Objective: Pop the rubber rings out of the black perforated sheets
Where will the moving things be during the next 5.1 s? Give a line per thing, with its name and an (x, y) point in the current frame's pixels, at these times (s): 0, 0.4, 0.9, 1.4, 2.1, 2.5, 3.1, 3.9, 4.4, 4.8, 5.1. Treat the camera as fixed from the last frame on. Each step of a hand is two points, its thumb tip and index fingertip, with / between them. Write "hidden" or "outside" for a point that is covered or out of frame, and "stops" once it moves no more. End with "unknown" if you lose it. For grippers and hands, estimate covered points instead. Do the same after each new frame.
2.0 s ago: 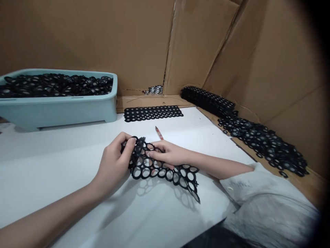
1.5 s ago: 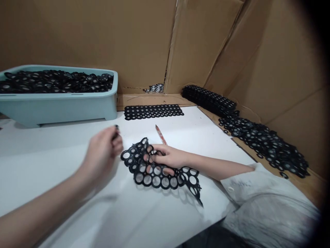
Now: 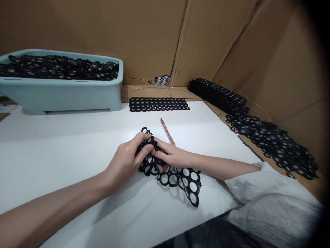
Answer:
small bunch of black rubber rings: hidden hidden hidden hidden hidden hidden hidden (128, 125) (40, 26) hidden hidden
left hand: (151, 145)/(151, 141) (145, 135)/(147, 139) (144, 140)/(147, 142) (146, 140)/(142, 150) (144, 146)/(144, 149) (149, 147)/(145, 150) (145, 145)/(146, 147) (128, 123)/(128, 128) (50, 29)/(56, 37) (62, 35)/(66, 48) (64, 43)/(65, 49)
right hand: (150, 151)/(142, 145) (150, 150)/(145, 147) (151, 148)/(151, 150) (148, 158)/(148, 154) (150, 151)/(149, 148) (148, 151)/(149, 151) (150, 154)/(149, 148) (156, 152)/(154, 147) (151, 152)/(150, 148) stops

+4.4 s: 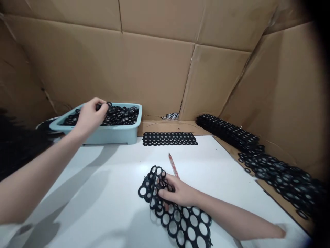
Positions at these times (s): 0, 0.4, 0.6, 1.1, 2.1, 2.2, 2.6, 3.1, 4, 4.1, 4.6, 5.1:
black perforated rubber sheet: (173, 210) (172, 209) (171, 209) (175, 219) (175, 236) (175, 235) (177, 241) (177, 243) (176, 236) (176, 236) (174, 227) (173, 226)
small bunch of black rubber rings: hidden hidden hidden hidden hidden hidden hidden (143, 173) (135, 173) (134, 172) (130, 172) hidden
left hand: (109, 107)/(109, 107) (111, 99)/(111, 104) (111, 102)/(109, 104) (105, 101)/(103, 99) (149, 189)/(148, 176) (152, 194)/(152, 181) (156, 202)/(153, 184) (139, 172)/(140, 176) (154, 193)/(154, 199) (153, 190)/(154, 199) (136, 172)/(141, 172) (135, 179)/(139, 180)
right hand: (160, 193)/(159, 189) (158, 193)/(158, 188) (160, 192)/(158, 188) (165, 178)/(153, 188) (162, 203)/(156, 190) (161, 193)/(158, 187) (157, 202)/(154, 208) (158, 195)/(155, 209) (155, 203)/(155, 200) (156, 201)/(153, 198) (158, 200)/(153, 194) (162, 198)/(163, 193)

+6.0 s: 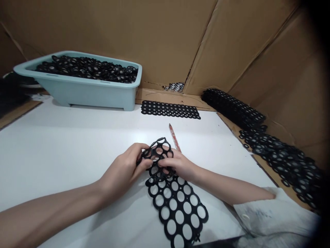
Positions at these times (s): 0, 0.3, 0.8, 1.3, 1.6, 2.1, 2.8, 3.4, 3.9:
black perforated rubber sheet: (170, 189) (172, 192) (170, 192) (169, 186) (165, 183) (169, 184) (164, 177) (159, 173) (160, 174)
small bunch of black rubber rings: hidden hidden (104, 119) (117, 117) (124, 115) (134, 113) (143, 129) (134, 123) (140, 128)
left hand: (149, 157)/(148, 150) (149, 157)/(148, 160) (109, 118)/(114, 125) (152, 138)/(150, 144) (156, 141)/(151, 142) (137, 109)/(135, 122) (149, 128)/(148, 128) (140, 119)/(141, 120) (146, 129)/(149, 128)
right hand: (158, 163)/(154, 158) (156, 160)/(154, 165) (153, 164)/(158, 169) (155, 146)/(154, 150) (153, 141)/(151, 145) (165, 136)/(163, 141) (162, 135)/(166, 138) (156, 135)/(157, 139) (156, 135)/(156, 138)

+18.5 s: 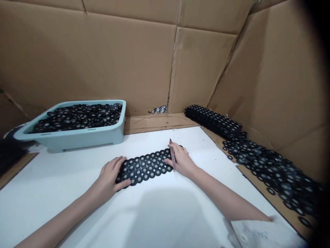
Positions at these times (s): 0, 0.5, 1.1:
black perforated rubber sheet: (147, 167) (137, 175) (126, 167)
left hand: (128, 179)/(127, 158) (109, 180)/(111, 176) (93, 167)/(89, 162)
right hand: (166, 160)/(168, 147) (163, 172)/(164, 151) (165, 166)/(166, 151)

